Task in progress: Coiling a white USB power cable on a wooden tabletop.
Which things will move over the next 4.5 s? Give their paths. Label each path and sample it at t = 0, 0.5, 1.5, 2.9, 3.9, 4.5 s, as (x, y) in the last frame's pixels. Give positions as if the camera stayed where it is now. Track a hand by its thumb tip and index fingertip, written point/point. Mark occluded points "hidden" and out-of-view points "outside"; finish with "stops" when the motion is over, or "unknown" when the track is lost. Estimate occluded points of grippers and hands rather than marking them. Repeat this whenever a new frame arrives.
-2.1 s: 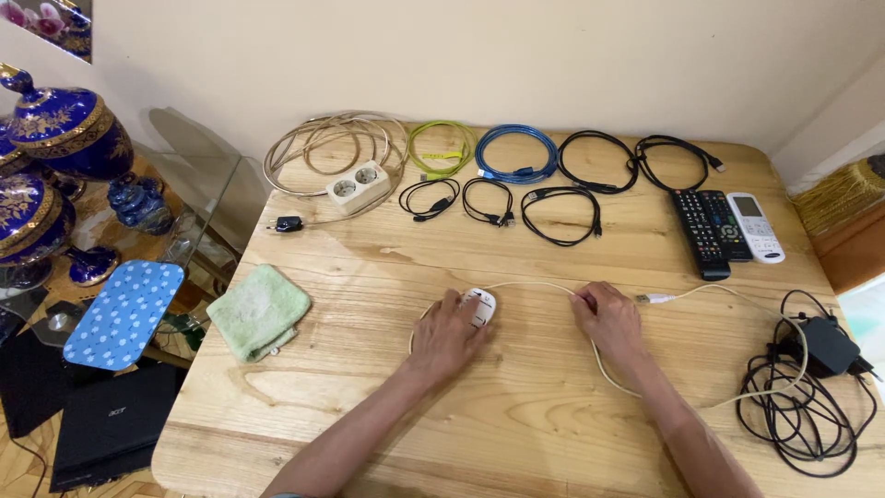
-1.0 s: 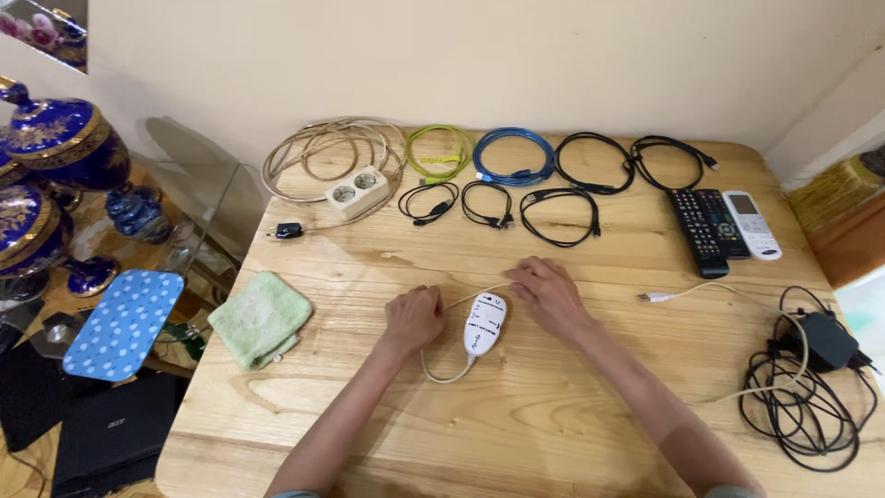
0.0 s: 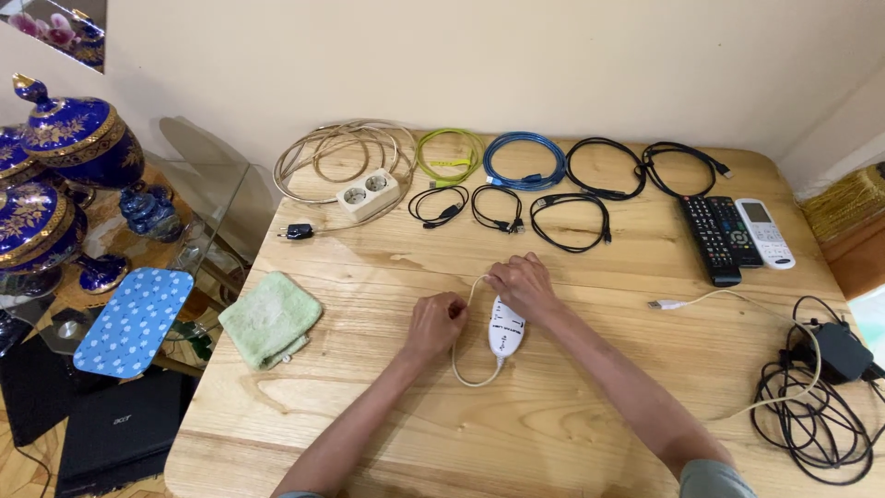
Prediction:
white USB cable with oval adapter: (506, 326) (512, 324) (516, 323) (511, 326) (502, 340) (499, 352)
left hand: (465, 309)/(462, 306) (461, 306)/(458, 304) (470, 311)/(466, 310) (516, 325)/(489, 318) (506, 353)/(508, 314) (489, 315)/(476, 302)
right hand: (487, 279)/(494, 279) (504, 283)/(499, 266) (550, 283)/(550, 271) (531, 327)/(527, 310) (566, 308)/(569, 307) (548, 321)/(551, 304)

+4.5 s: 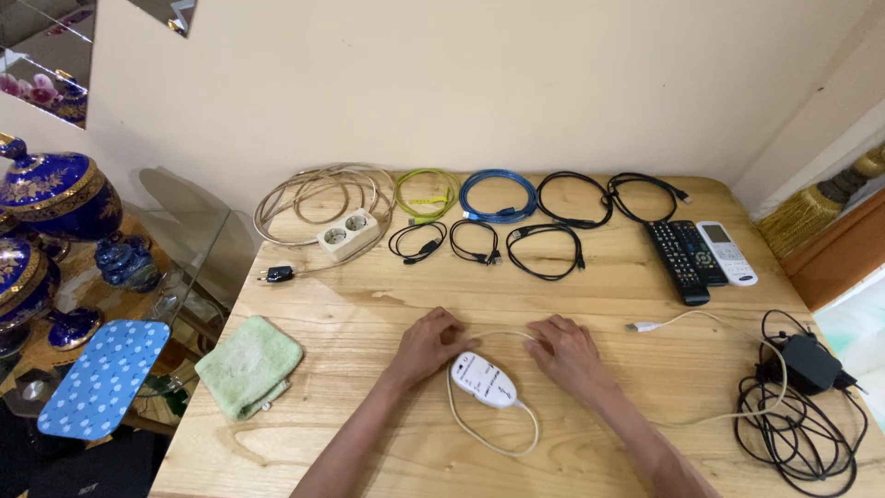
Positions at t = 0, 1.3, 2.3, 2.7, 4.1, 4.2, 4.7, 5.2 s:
white USB cable with oval adapter: (484, 379) (483, 360) (488, 368) (479, 383) (487, 391) (485, 392) (430, 352) (428, 353)
left hand: (472, 342)/(460, 330) (446, 314)/(443, 311) (489, 370)/(493, 343) (484, 384)/(473, 357) (503, 420)/(503, 365) (498, 420)/(501, 375) (444, 365)/(436, 334) (440, 363)/(440, 328)
right hand: (530, 345)/(532, 328) (548, 343)/(553, 337) (576, 350)/(576, 335) (576, 347)/(578, 337) (590, 361)/(592, 357) (590, 361)/(592, 356) (582, 360)/(581, 357) (559, 363)/(555, 347)

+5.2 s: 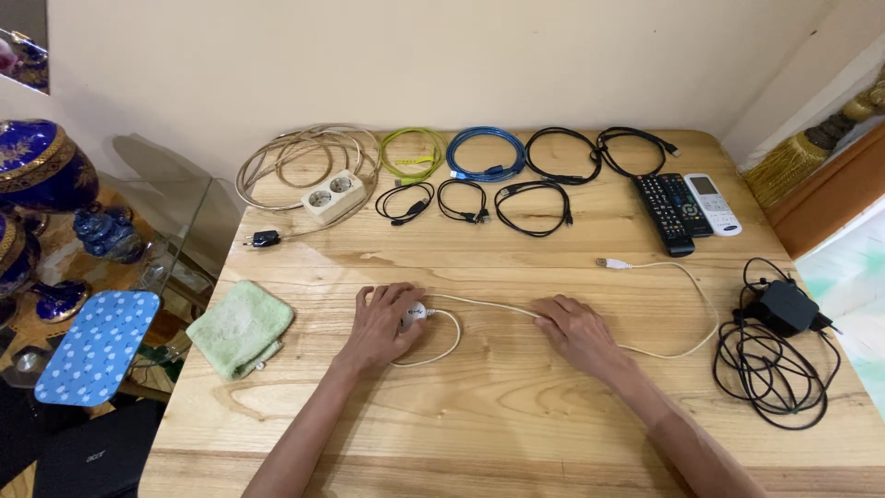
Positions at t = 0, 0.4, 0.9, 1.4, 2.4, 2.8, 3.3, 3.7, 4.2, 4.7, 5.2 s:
white USB cable with oval adapter: (411, 315) (388, 317) (388, 315) (389, 314) (385, 313) (383, 315) (380, 314) (372, 316) stops
left hand: (423, 325)/(423, 292) (466, 306)/(468, 294) (459, 306)/(466, 297) (460, 306)/(466, 297) (448, 303)/(459, 293) (443, 301)/(455, 288) (445, 297)/(451, 289) (440, 292)/(443, 286) (432, 296)/(440, 289) (477, 300)/(480, 282) (505, 307)/(506, 300)
right hand: (538, 320)/(535, 305) (510, 312)/(500, 295) (514, 312)/(500, 295) (523, 317)/(499, 306) (521, 311)/(507, 301) (525, 305)/(516, 289) (526, 311)/(520, 294) (533, 313)/(520, 292) (548, 319)/(536, 299) (549, 316)/(544, 291) (546, 321)/(533, 305)

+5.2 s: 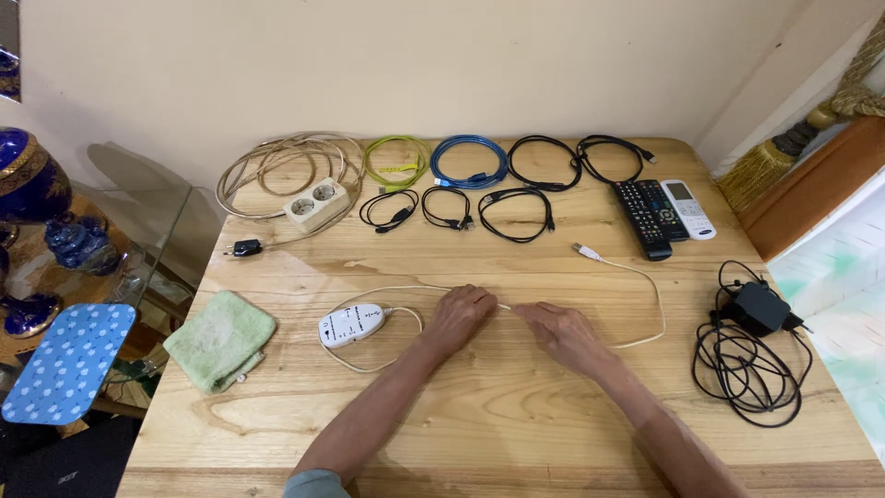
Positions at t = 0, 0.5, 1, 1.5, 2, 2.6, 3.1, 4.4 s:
left hand: (490, 312)/(491, 304) (484, 309)/(487, 302) (483, 310)/(487, 303) (481, 303)/(481, 298) (473, 300)/(477, 294) (503, 315)/(513, 305) (481, 304)/(498, 293) (364, 329)/(356, 297)
right hand: (530, 325)/(517, 309) (543, 322)/(536, 300) (550, 339)/(526, 317) (560, 327)/(548, 303) (562, 338)/(548, 312) (569, 334)/(558, 298) (678, 314)/(679, 291) (540, 296)/(540, 278)

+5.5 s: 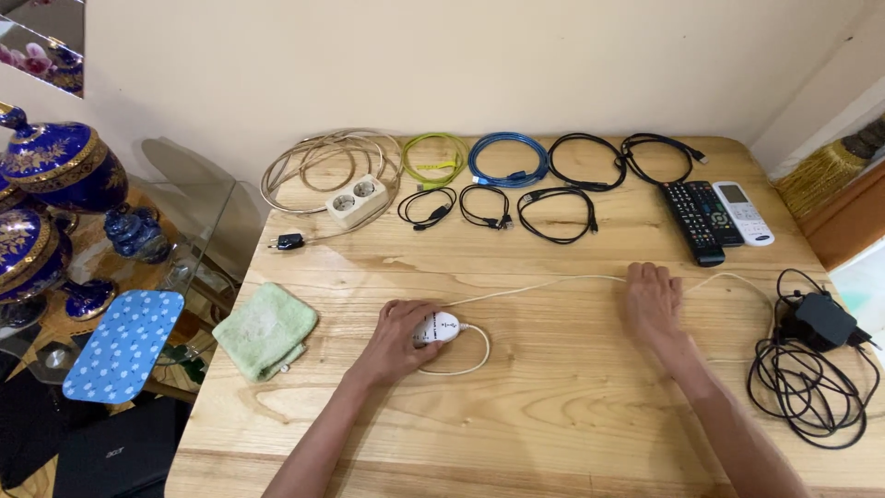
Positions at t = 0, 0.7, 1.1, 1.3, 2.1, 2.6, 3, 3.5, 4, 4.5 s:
right hand: (630, 294)/(632, 281) (542, 278)/(539, 270) (555, 284)/(555, 283) (557, 287)/(556, 288) (573, 292)/(586, 310) (579, 305)/(585, 306) (592, 300)/(594, 306) (595, 310)/(604, 309) (623, 309)/(643, 316) (630, 301)/(641, 306)

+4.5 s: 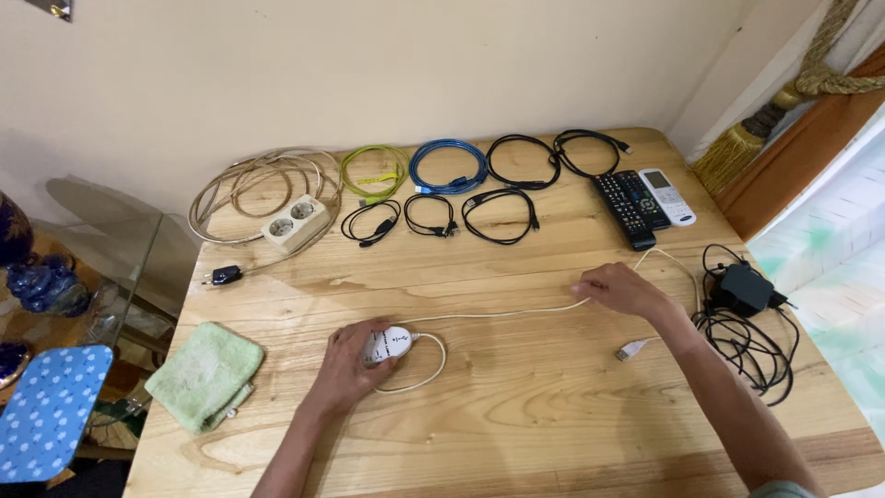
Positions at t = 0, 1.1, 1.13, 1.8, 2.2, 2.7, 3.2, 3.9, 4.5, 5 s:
white USB cable with oval adapter: (389, 344) (393, 347) (394, 348) (369, 351) (384, 321) (392, 324) (398, 328) stops
left hand: (393, 361)/(385, 323) (412, 331)/(405, 300) (415, 335)/(407, 301) (389, 309)/(386, 303) (345, 304)/(328, 293) (362, 294)/(363, 272) (383, 297)/(385, 292) (379, 297)/(381, 292) (377, 302)/(391, 287) (376, 301)/(390, 291)
right hand: (576, 291)/(587, 294) (575, 313)/(575, 304) (573, 314)/(574, 305) (552, 313)/(552, 304) (512, 306)/(506, 296) (507, 308)/(501, 296) (452, 296)/(446, 282) (443, 295)/(422, 282) (422, 291)/(410, 283) (426, 291)/(406, 294)

